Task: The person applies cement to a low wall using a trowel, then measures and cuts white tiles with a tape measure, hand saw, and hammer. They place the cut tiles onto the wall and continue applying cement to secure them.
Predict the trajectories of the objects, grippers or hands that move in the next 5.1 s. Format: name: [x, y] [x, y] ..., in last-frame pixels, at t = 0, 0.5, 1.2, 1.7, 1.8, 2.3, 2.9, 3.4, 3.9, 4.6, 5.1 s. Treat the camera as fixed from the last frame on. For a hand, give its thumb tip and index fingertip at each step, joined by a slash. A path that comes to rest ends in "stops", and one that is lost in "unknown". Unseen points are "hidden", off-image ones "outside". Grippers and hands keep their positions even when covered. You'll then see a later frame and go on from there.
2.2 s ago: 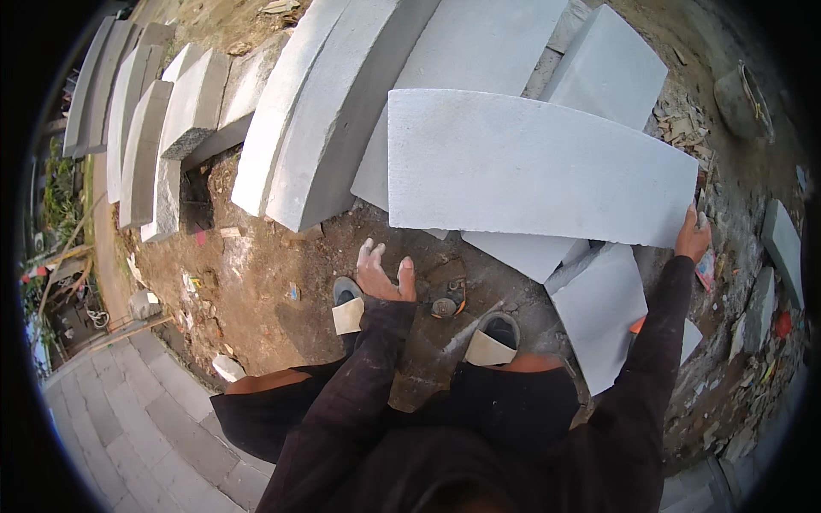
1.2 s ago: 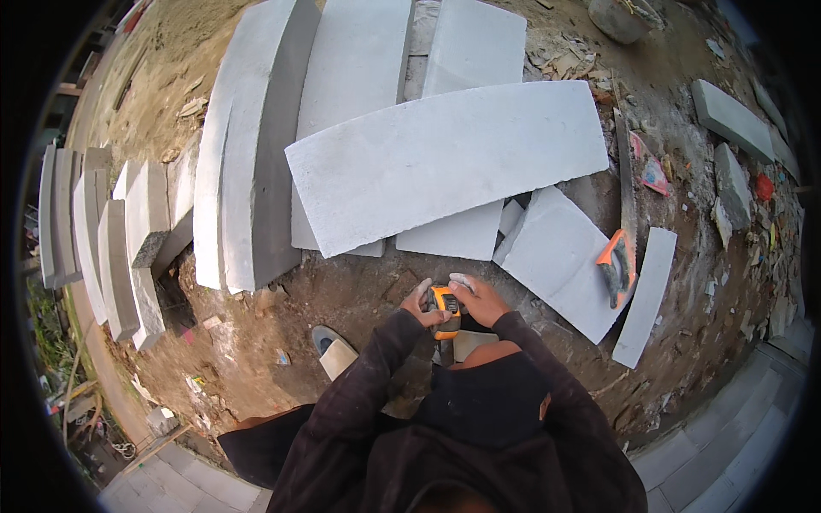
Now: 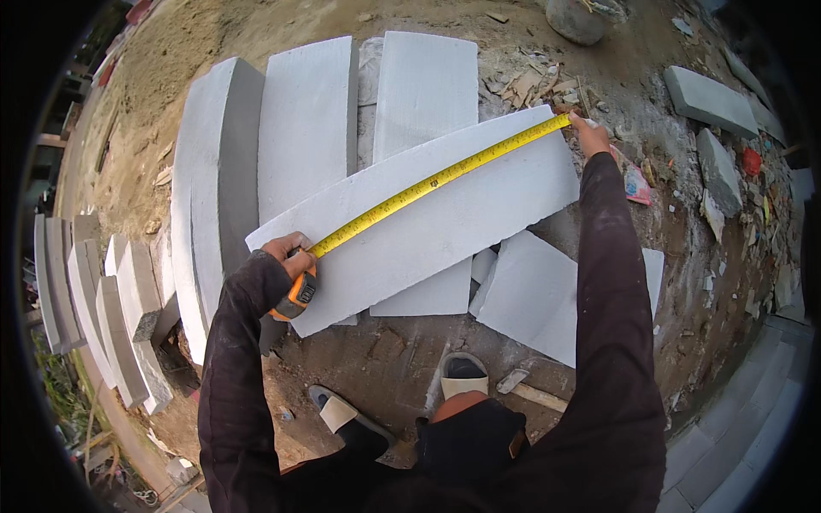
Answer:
orange and black tape measure: [296, 294] [273, 282] [281, 290] [281, 316] [286, 338] [322, 390] [289, 383] [271, 373] [272, 370] [291, 386] [307, 388]
left hand: [313, 257]/[309, 263] [285, 238]/[279, 244] [294, 239]/[289, 244] [306, 261]/[305, 267] [313, 282]/[315, 290] [346, 356]/[348, 358] [314, 341]/[311, 343] [298, 333]/[298, 333] [303, 330]/[302, 330] [313, 350]/[315, 349] [325, 362]/[325, 362]
right hand: [571, 117]/[577, 125] [544, 104]/[552, 102] [366, 181]/[368, 170] [454, 129]/[458, 132] [514, 166]/[516, 164] [598, 207]/[589, 207] [416, 285]/[411, 289] [407, 285]/[401, 290] [409, 286]/[404, 294] [515, 300]/[522, 295] [580, 295]/[602, 287]

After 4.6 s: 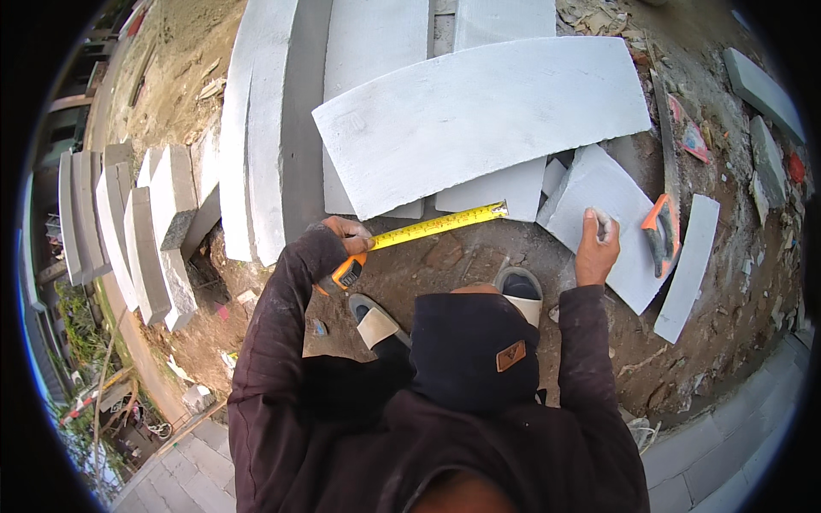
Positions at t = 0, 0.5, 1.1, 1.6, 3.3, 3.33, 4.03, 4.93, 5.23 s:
orange and black tape measure: [345, 271] [358, 282] [402, 303] [401, 296] stops
hand saw with orange handle: [670, 173] [669, 170] [616, 132] [489, 127] [493, 154] [495, 157] [490, 140] [490, 145] [512, 209]
left hand: [371, 241]/[372, 243] [378, 262]/[377, 264] [414, 296]/[407, 289] [348, 220]/[349, 223] [356, 149]/[343, 163] [358, 150]/[345, 164] [360, 153]/[347, 165] [343, 147]/[353, 156] [342, 150]/[353, 158]
right hand: [589, 215]/[594, 213] [642, 232]/[662, 231] [632, 247]/[633, 243] [538, 242]/[543, 217] [524, 264]/[533, 237] [526, 270]/[534, 244] [526, 256]/[535, 231] [537, 276]/[543, 249] [553, 322]/[560, 290]

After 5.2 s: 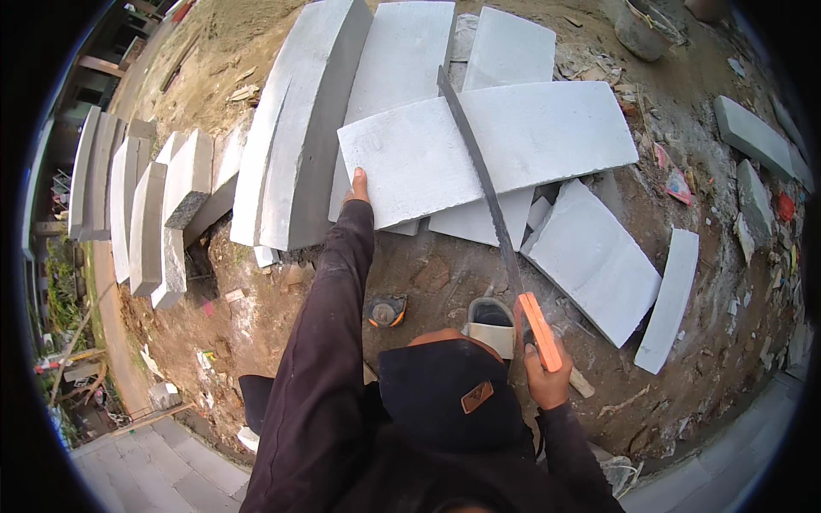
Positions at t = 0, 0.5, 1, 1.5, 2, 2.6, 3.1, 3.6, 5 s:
hand saw with orange handle: [498, 224] [492, 188] [483, 148] [483, 204] [490, 222] [488, 191] [472, 215] [476, 196] [606, 203]
right hand: [532, 333]/[540, 302] [525, 289]/[532, 264] [513, 254]/[517, 236] [516, 291]/[524, 266] [528, 332]/[538, 304] [529, 298]/[533, 279] [525, 329]/[534, 304] [521, 318]/[530, 297] [619, 337]/[629, 323]

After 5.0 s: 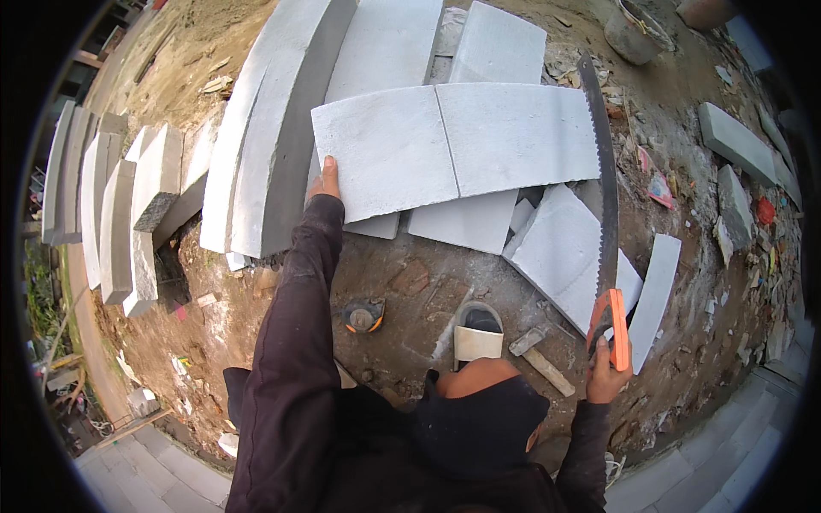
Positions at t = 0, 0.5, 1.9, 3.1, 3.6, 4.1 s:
hand saw with orange handle: [608, 224] [602, 173] [602, 173] [602, 173] [602, 173] [694, 242]
long white concrete block: [494, 139] [494, 139] [399, 121] [444, 82] [578, 67] [552, 89]
short white concrete block piece: [385, 150] [388, 163] [252, 107] [248, 85] stops
left hand: [326, 158]/[325, 174] [361, 160]/[317, 145] [182, 108]/[185, 111] [370, 47]/[338, 57] [524, 92]/[558, 35] [529, 135]/[562, 87]
right hand: [602, 341]/[611, 327] [635, 162]/[655, 161] [528, 149]/[546, 169] [565, 299]/[568, 294] [593, 330]/[613, 321] [609, 302]/[623, 291]

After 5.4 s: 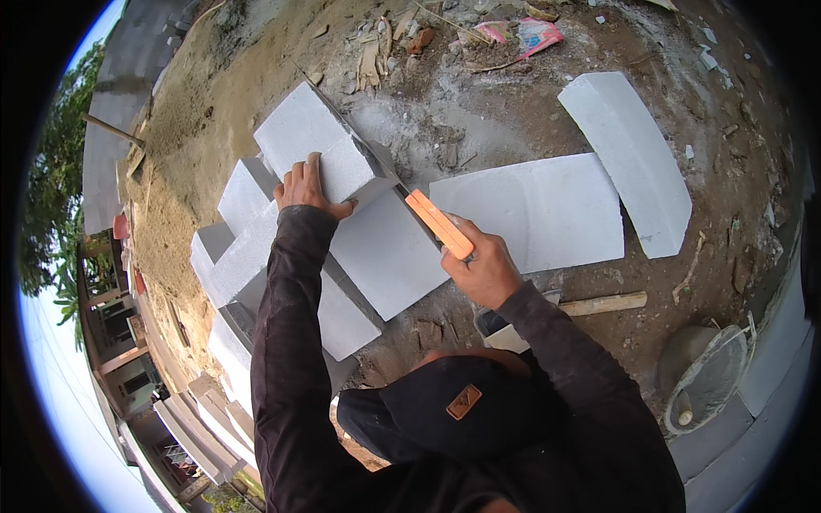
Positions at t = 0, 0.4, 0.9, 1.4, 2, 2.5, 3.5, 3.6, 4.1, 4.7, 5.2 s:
hand saw with orange handle: [391, 180] [389, 173] [401, 201] [435, 240] [405, 203] [443, 247] [428, 208] [476, 215] [521, 134] stops
left hand: [345, 208]/[312, 158] [345, 202]/[311, 152] [341, 206]/[307, 157] [338, 209]/[302, 159] [344, 204]/[307, 156] [342, 210]/[303, 162] [352, 202]/[312, 153] [353, 205]/[310, 154] [386, 341]/[378, 331] [348, 470]/[352, 467] [303, 503]/[310, 499]
right hand: [458, 266]/[455, 231] [454, 255]/[452, 228] [455, 276]/[454, 240] [477, 301]/[474, 259] [459, 275]/[459, 245] [483, 299]/[482, 261] [481, 273]/[483, 242] [512, 277]/[515, 242] [548, 243]/[551, 206] [652, 415]/[673, 395] outside

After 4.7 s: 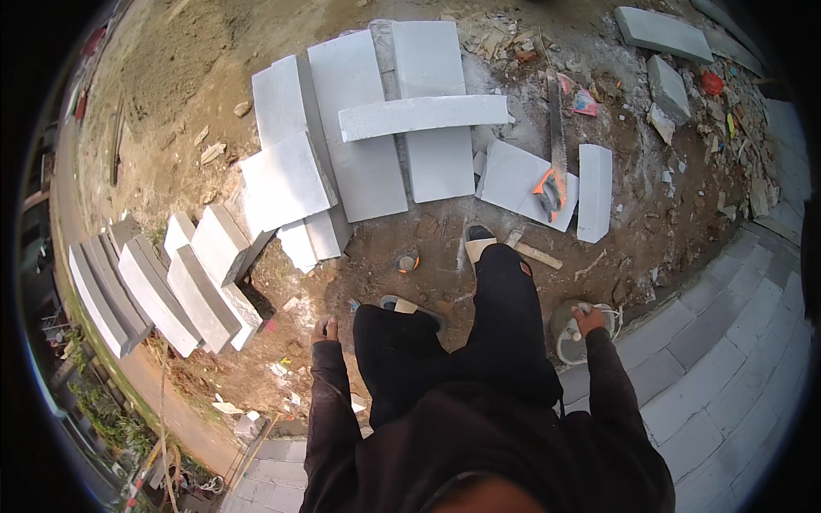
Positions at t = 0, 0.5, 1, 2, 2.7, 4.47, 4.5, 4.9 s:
hammer with wooden handle: [534, 251] [534, 251] [534, 251] [534, 251] [520, 254] [535, 181] [537, 178] [531, 141]
left hand: [334, 321]/[334, 320] [286, 354]/[287, 352] [277, 351]/[271, 352] [496, 257]/[491, 250] [509, 224]/[506, 218] [472, 108]/[464, 105] [472, 108]/[465, 105] [477, 111]/[471, 107]
right hand: [572, 309]/[581, 307] [537, 404]/[540, 402] [509, 436]/[513, 433] [558, 355]/[551, 349] [540, 266]/[543, 258] [532, 211]/[537, 212] [535, 205]/[537, 207] [539, 159]/[535, 168]

